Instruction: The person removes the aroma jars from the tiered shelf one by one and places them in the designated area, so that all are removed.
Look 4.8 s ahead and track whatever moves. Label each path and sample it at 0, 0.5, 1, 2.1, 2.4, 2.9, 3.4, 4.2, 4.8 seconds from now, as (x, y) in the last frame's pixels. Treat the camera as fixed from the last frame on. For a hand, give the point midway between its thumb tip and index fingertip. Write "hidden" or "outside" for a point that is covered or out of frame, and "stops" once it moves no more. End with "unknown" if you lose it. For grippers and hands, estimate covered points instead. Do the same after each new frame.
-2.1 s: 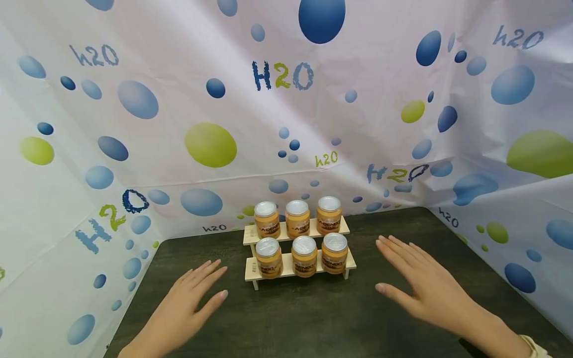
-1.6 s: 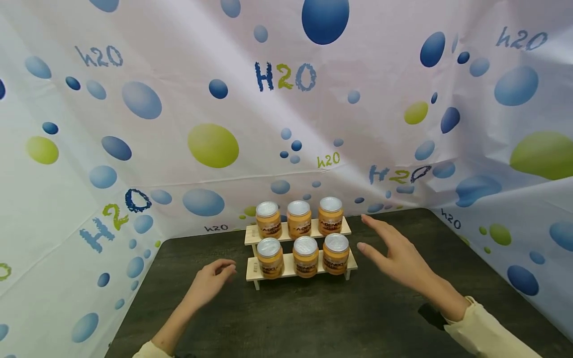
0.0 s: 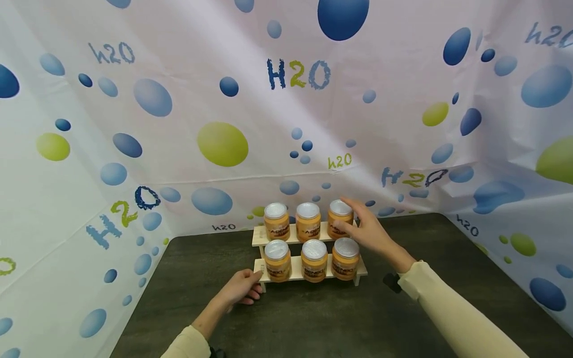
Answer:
orange aroma jar with silver lid: (340, 218) (340, 218) (340, 218) (340, 218) (341, 217) (340, 218) (342, 218) (351, 216) (361, 216)
right hand: (338, 210) (336, 213) (335, 214) (335, 214) (335, 213) (335, 214) (336, 214) (347, 210) (355, 210)

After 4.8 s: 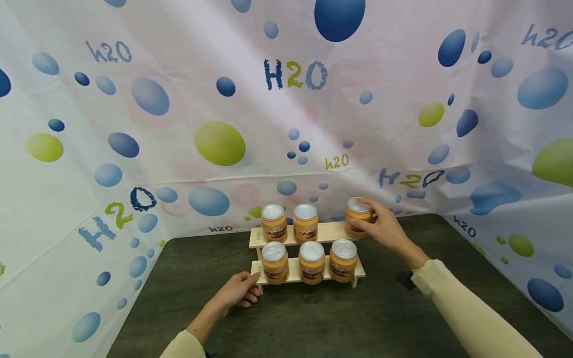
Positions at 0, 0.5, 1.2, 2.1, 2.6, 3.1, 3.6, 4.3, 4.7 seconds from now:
orange aroma jar with silver lid: (358, 217) (365, 215) (371, 222) (371, 231) (370, 241) (369, 244) (368, 246) (369, 249) (370, 251)
right hand: (353, 211) (361, 209) (366, 214) (367, 224) (365, 234) (363, 240) (361, 243) (363, 244) (364, 246)

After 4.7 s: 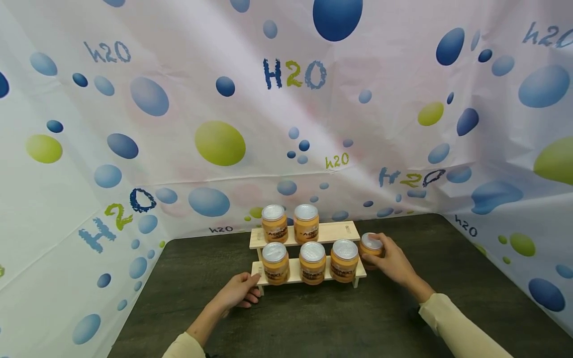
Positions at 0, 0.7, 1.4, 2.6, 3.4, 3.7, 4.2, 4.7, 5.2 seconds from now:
right hand: (365, 246) (367, 242) (359, 213) (306, 209) (299, 217) stops

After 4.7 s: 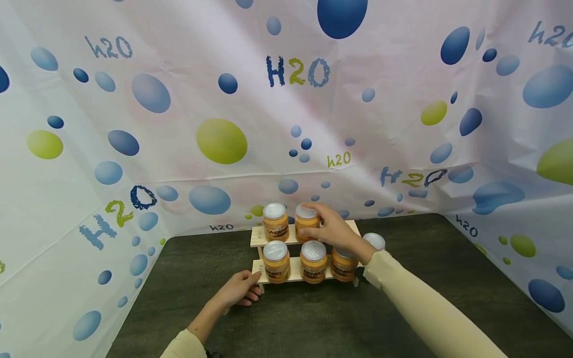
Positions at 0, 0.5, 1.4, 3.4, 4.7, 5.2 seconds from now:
orange aroma jar with silver lid: (307, 222) (307, 222) (307, 221) (357, 205) (401, 222) (399, 230)
right hand: (300, 219) (300, 219) (300, 219) (353, 198) (398, 214) (396, 221)

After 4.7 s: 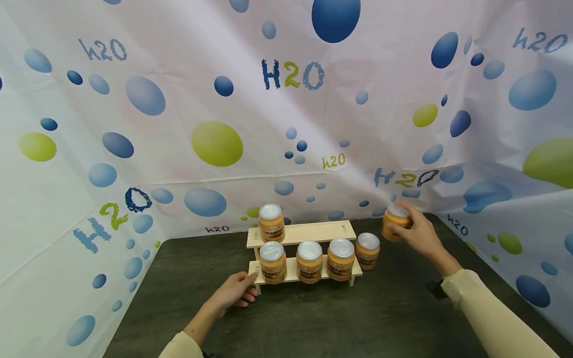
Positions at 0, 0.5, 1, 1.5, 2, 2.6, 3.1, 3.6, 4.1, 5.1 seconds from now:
orange aroma jar with silver lid: (395, 222) (393, 229) (393, 235) (393, 240) (391, 242) stops
right hand: (392, 214) (390, 221) (389, 228) (389, 233) (388, 236) (389, 239) (390, 239) (390, 235) (385, 219) (319, 206)

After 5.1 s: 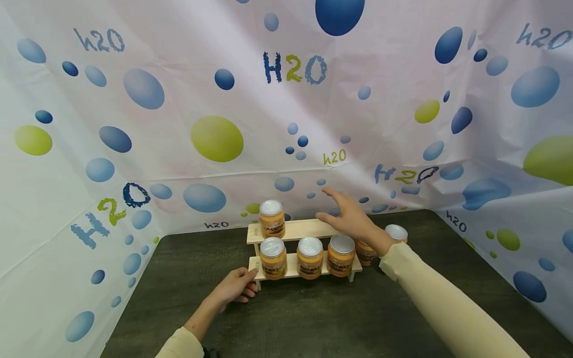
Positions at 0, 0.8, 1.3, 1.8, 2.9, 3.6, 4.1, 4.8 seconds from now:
orange aroma jar with silver lid: (272, 219) (272, 219) (272, 218) (271, 219) (271, 219) (271, 219) (283, 210) (305, 201)
right hand: (320, 202) (275, 209) (267, 214) (265, 214) (265, 214) (265, 213) (277, 204) (299, 193)

